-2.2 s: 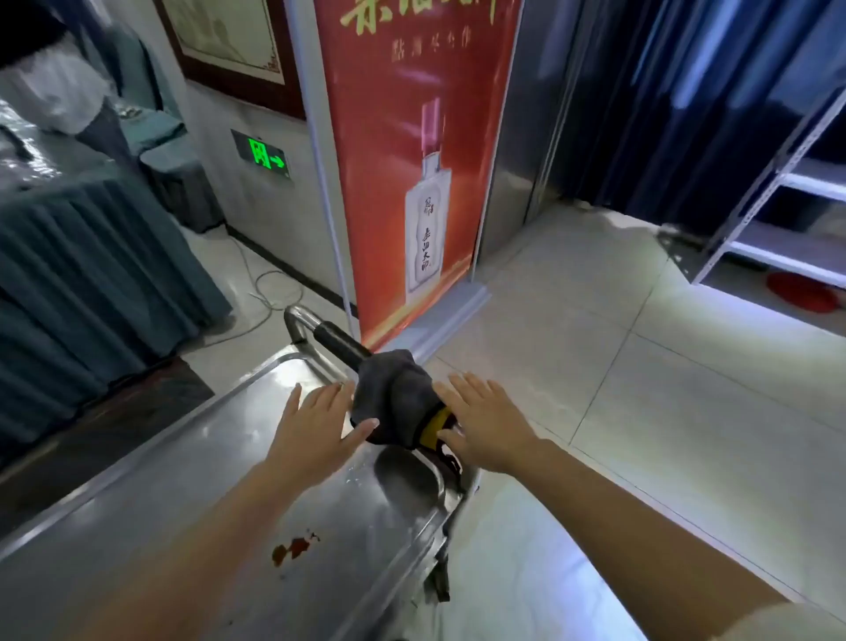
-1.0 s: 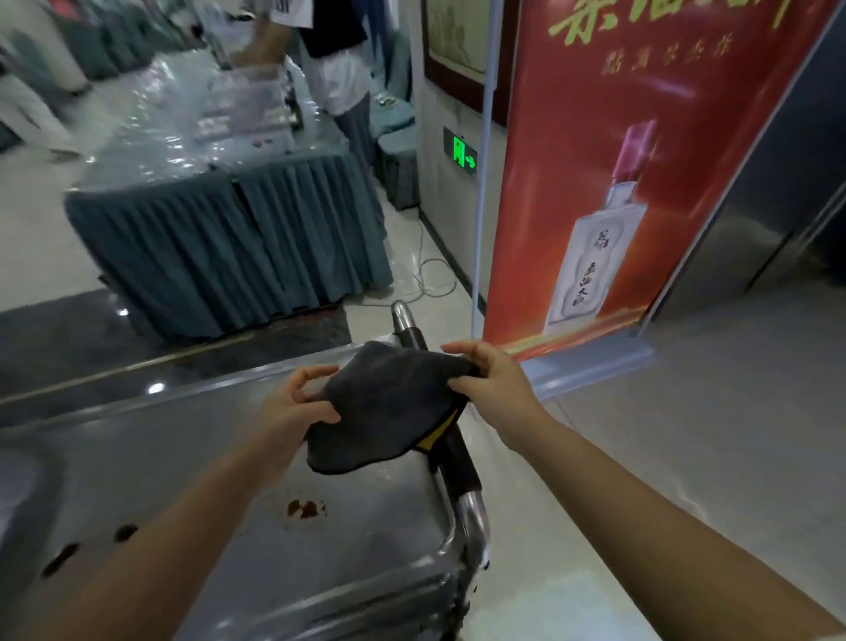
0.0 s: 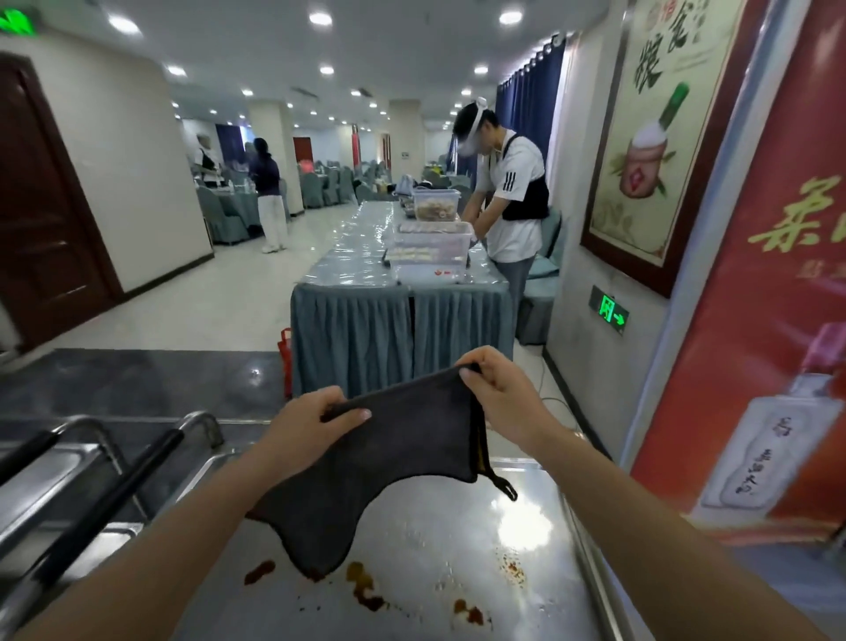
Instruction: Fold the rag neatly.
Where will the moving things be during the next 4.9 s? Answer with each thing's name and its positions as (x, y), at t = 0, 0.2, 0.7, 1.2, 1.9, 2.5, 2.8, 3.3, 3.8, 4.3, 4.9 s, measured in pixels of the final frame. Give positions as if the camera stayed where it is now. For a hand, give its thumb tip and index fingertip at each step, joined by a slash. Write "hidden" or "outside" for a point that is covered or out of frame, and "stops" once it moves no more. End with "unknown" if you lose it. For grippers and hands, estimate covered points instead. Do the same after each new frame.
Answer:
dark grey rag with yellow backing: (377, 452) (361, 464) (305, 471) (276, 475) (317, 439) (424, 487) (443, 479) (412, 452) (437, 440) (426, 438) (430, 431)
left hand: (367, 411)/(342, 425) (342, 410)/(330, 421) (318, 394)/(315, 413) (297, 372)/(297, 390) (265, 421)/(264, 401) (403, 392)/(380, 400) (421, 382)/(414, 393) (413, 356)/(374, 358) (396, 372)/(396, 367) (418, 341)/(422, 351) (425, 397)/(425, 381)
right hand: (462, 367)/(457, 372) (440, 363)/(440, 364) (394, 440)/(410, 443) (288, 531)/(314, 484) (336, 354)/(346, 368) (418, 394)/(439, 387) (460, 410)/(452, 388) (482, 404)/(491, 397) (471, 365)/(481, 370) (414, 352)/(426, 347) (437, 339)/(431, 311)

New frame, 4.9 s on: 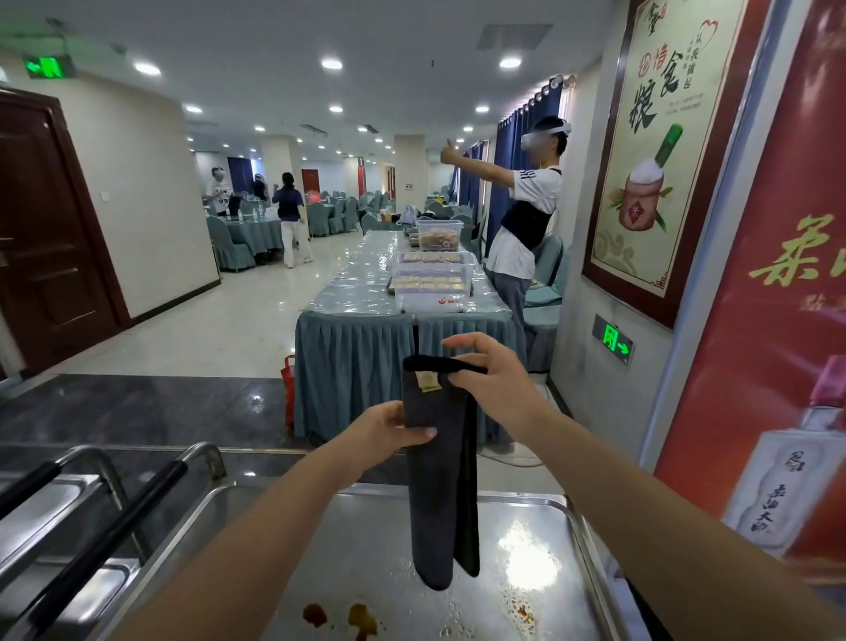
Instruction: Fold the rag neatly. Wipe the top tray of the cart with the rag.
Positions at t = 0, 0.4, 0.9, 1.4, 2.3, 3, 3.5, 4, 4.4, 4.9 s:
dark grey rag with yellow backing: (440, 468) (429, 474) (458, 520) (448, 543) (531, 634) outside (546, 634) (525, 553) (529, 521) outside
left hand: (435, 433)/(434, 416) (437, 385)/(429, 381) (441, 472)/(412, 432) (434, 510)/(440, 477) outside/(360, 633) outside outside outside outside outside
right hand: (447, 375)/(441, 347) (440, 416)/(437, 413) (447, 474)/(452, 425) (463, 509)/(473, 507) (525, 618)/(533, 604) outside outside/(519, 616) (515, 571)/(503, 540) (521, 539)/(510, 512) outside

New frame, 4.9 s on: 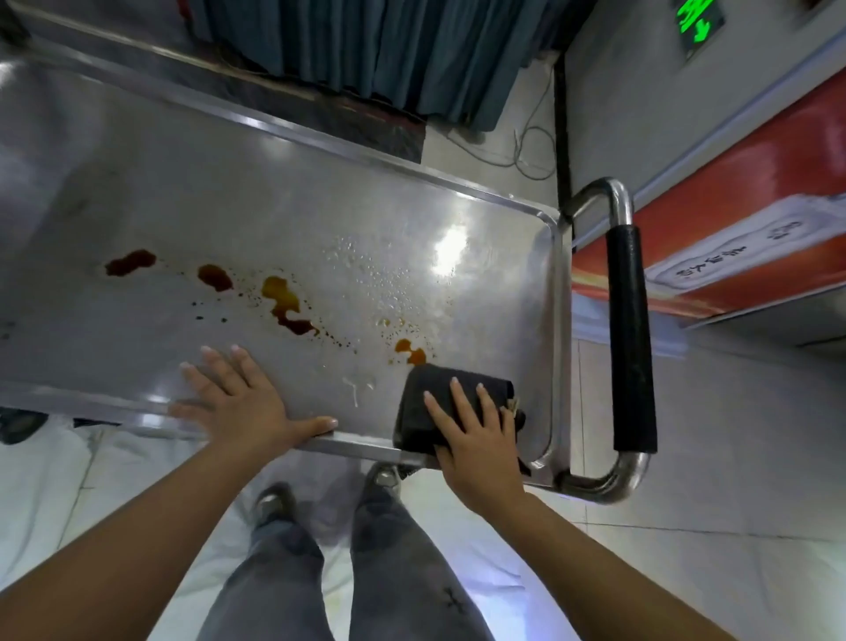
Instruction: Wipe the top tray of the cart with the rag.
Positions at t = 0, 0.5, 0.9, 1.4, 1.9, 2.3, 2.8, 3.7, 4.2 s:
dark grey rag with yellow backing: (455, 412) (416, 386) (401, 350) (411, 192) (383, 340) (347, 313) (285, 379) (307, 184) (226, 323)
left hand: (344, 408)/(224, 349) (277, 404)/(168, 332) (271, 401)/(165, 329) (275, 397)/(173, 330) (268, 397)/(169, 329) (169, 403)/(133, 337) (132, 381)/(35, 303) (145, 384)/(60, 316) (88, 385)/(41, 308)
right hand: (432, 444)/(428, 394) (393, 414)/(386, 368) (384, 379)/(373, 335) (394, 209)/(388, 177) (369, 379)/(352, 334) (321, 337)/(317, 294) (267, 409)/(250, 364) (288, 207)/(280, 171) (207, 348)/(191, 304)

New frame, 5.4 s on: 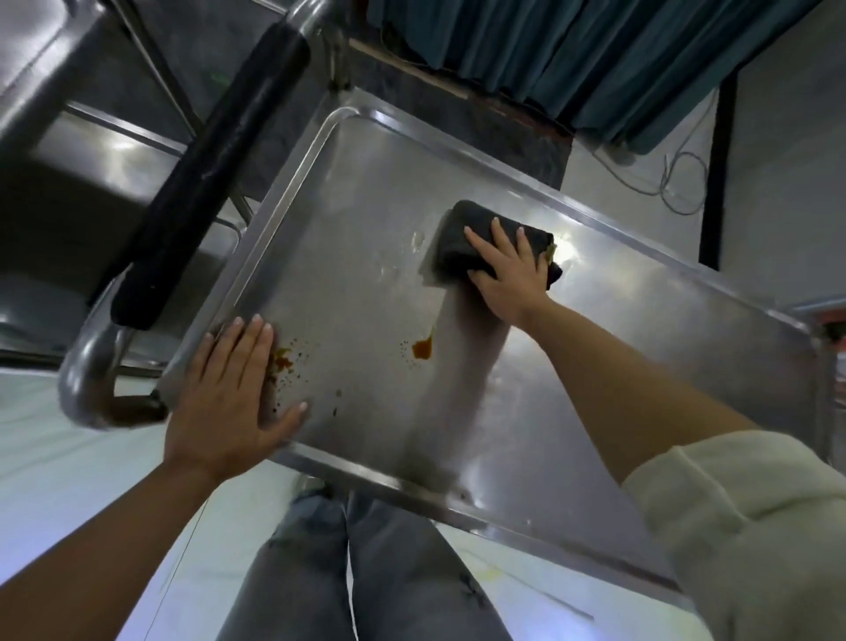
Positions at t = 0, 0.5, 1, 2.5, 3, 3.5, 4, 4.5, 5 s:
dark grey rag with yellow backing: (496, 246) (479, 232) (408, 398) (415, 384) (351, 376) (367, 191) (305, 343) (404, 420) (469, 475)
left hand: (305, 400)/(268, 328) (304, 397)/(269, 331) (293, 399)/(268, 333) (275, 397)/(283, 322) (216, 362)/(228, 336) (233, 344)/(245, 333) (204, 328)/(240, 311) (235, 354)/(252, 301) (329, 403)/(349, 332)
right hand: (472, 268)/(467, 229) (454, 257)/(447, 216) (388, 436)/(372, 389) (386, 409)/(381, 361) (328, 414)/(313, 364) (336, 204)/(335, 170) (268, 379)/(257, 332) (364, 434)/(377, 383) (441, 502)/(448, 450)

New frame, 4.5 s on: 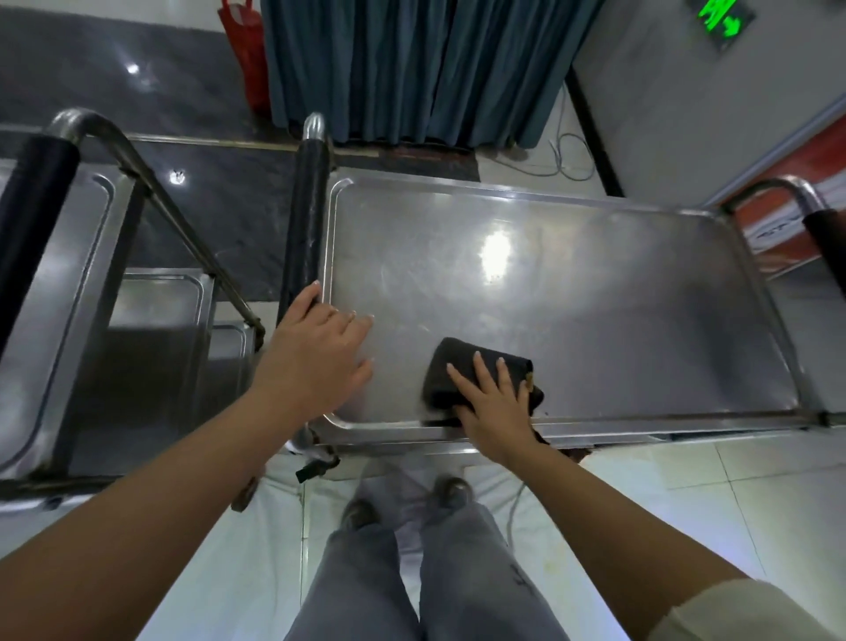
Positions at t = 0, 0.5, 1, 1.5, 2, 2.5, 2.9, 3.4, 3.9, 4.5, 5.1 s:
dark grey rag with yellow backing: (480, 378) (542, 399) (585, 396) (622, 305) (532, 334) (478, 227) (508, 369) (468, 335) (563, 357) (487, 386) (652, 398)
left hand: (362, 362)/(357, 323) (423, 388)/(414, 332) (518, 392)/(444, 326) (523, 401)/(448, 325) (463, 367)/(411, 286) (463, 360)/(409, 287) (455, 371)/(409, 289) (432, 403)/(394, 322) (432, 406)/(363, 348) (430, 420)/(371, 373) (556, 444)/(523, 394)
right hand: (456, 401)/(448, 361) (531, 429)/(520, 387) (576, 427)/(558, 392) (591, 305)/(601, 280) (544, 367)/(516, 340) (457, 244)/(454, 218) (498, 402)/(481, 370) (456, 364)/(440, 333) (538, 375)/(534, 338) (489, 422)/(463, 390) (644, 421)/(625, 381)

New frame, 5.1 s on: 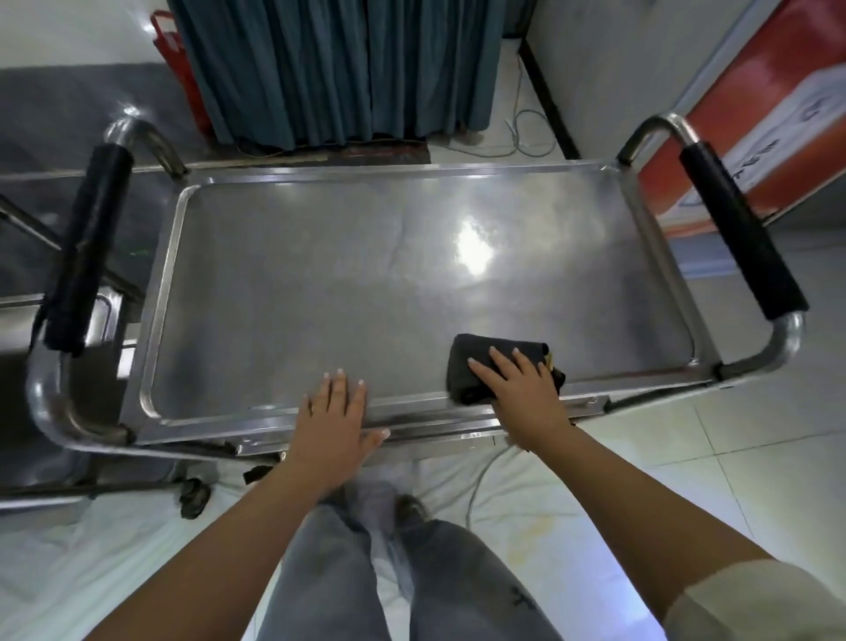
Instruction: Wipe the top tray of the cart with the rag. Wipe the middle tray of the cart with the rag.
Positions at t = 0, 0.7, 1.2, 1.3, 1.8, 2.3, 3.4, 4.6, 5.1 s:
dark grey rag with yellow backing: (501, 369) (459, 495) (298, 393) (281, 385) (357, 377) (433, 434) (457, 416) (406, 403) (330, 418)
left hand: (384, 426)/(359, 377) (298, 532)/(284, 481) (234, 482)/(207, 438) (230, 475)/(200, 429) (249, 472)/(210, 424) (306, 526)/(276, 463) (360, 479)/(344, 440) (292, 416)/(261, 386) (273, 413)/(240, 398)
right hand: (494, 394)/(472, 354) (465, 490)/(438, 459) (293, 402)/(270, 377) (265, 402)/(240, 381) (358, 408)/(326, 383) (443, 433)/(420, 403) (461, 413)/(456, 391) (390, 413)/(383, 392) (327, 431)/(312, 414)

